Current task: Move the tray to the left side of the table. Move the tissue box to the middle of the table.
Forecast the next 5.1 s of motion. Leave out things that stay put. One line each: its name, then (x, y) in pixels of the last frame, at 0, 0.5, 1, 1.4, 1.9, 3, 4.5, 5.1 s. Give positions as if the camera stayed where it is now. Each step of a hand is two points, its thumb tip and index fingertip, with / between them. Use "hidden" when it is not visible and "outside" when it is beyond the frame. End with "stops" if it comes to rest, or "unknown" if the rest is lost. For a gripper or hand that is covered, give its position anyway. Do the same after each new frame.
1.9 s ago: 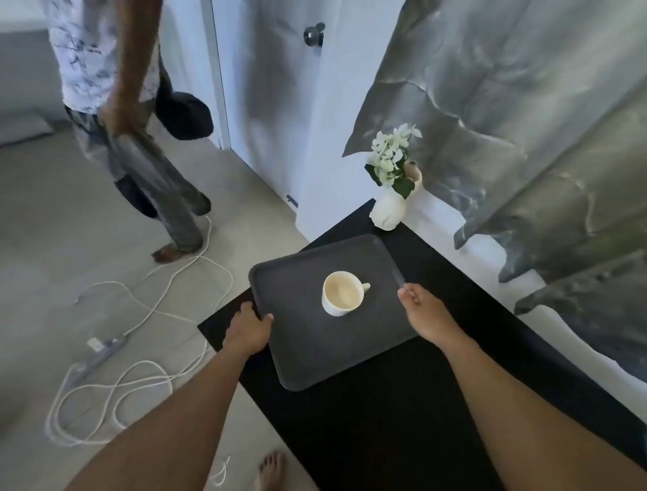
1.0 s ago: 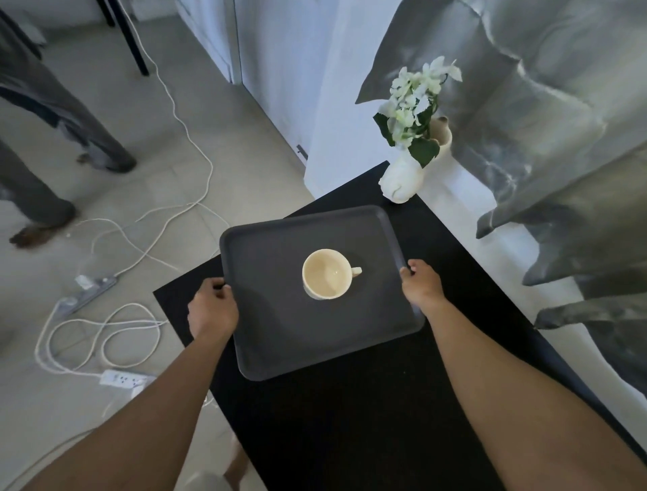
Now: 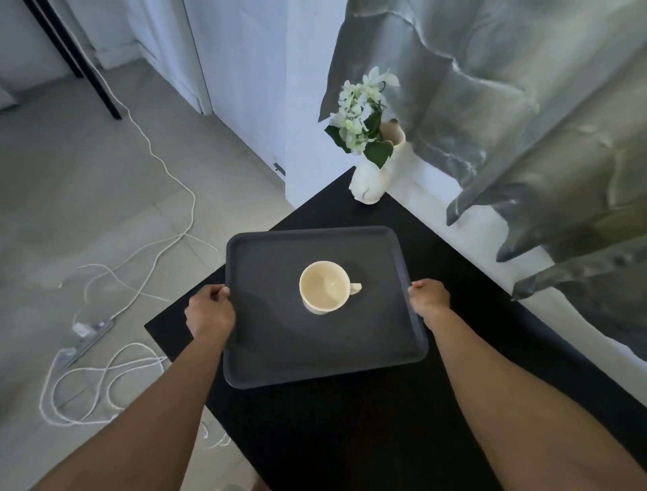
dark gray tray: (321, 305) (378, 303) (424, 318) (428, 312) (426, 297) (427, 294) (462, 327) (462, 327)
cream cup: (325, 288) (385, 290) (435, 308) (436, 303) (431, 288) (428, 282) (486, 324) (486, 324)
left hand: (223, 289)/(225, 288) (290, 256)/(291, 254) (359, 246)/(360, 243) (369, 243)/(371, 240) (369, 232)/(372, 228) (373, 230)/(368, 219) outside outside
right hand: (413, 290)/(411, 296) (479, 331)/(474, 330) (513, 380)/(512, 385) (511, 377)/(508, 379) (500, 360)/(503, 361) (502, 355)/(496, 357) outside outside

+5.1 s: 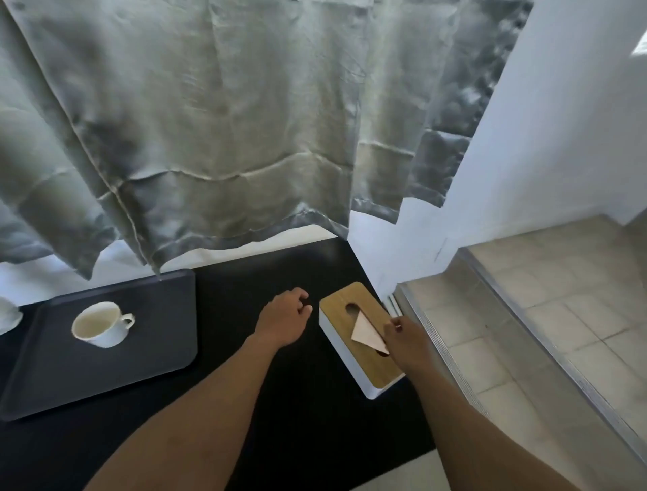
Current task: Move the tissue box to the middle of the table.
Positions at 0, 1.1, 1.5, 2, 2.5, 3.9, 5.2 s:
white tissue box with wooden lid: (364, 339) (360, 341) (358, 343) (329, 323) (291, 291) (269, 246) (263, 243)
left hand: (310, 305)/(308, 295) (319, 314)/(314, 323) (321, 321)/(311, 322) (289, 310)/(282, 312) (251, 290)/(247, 295) (234, 246)/(231, 255) (229, 259)/(226, 261)
right hand: (390, 322)/(386, 327) (397, 345)/(410, 348) (394, 343)/(408, 342) (362, 316)/(375, 312) (324, 274)/(328, 276) (299, 234)/(303, 232) (291, 232)/(290, 227)

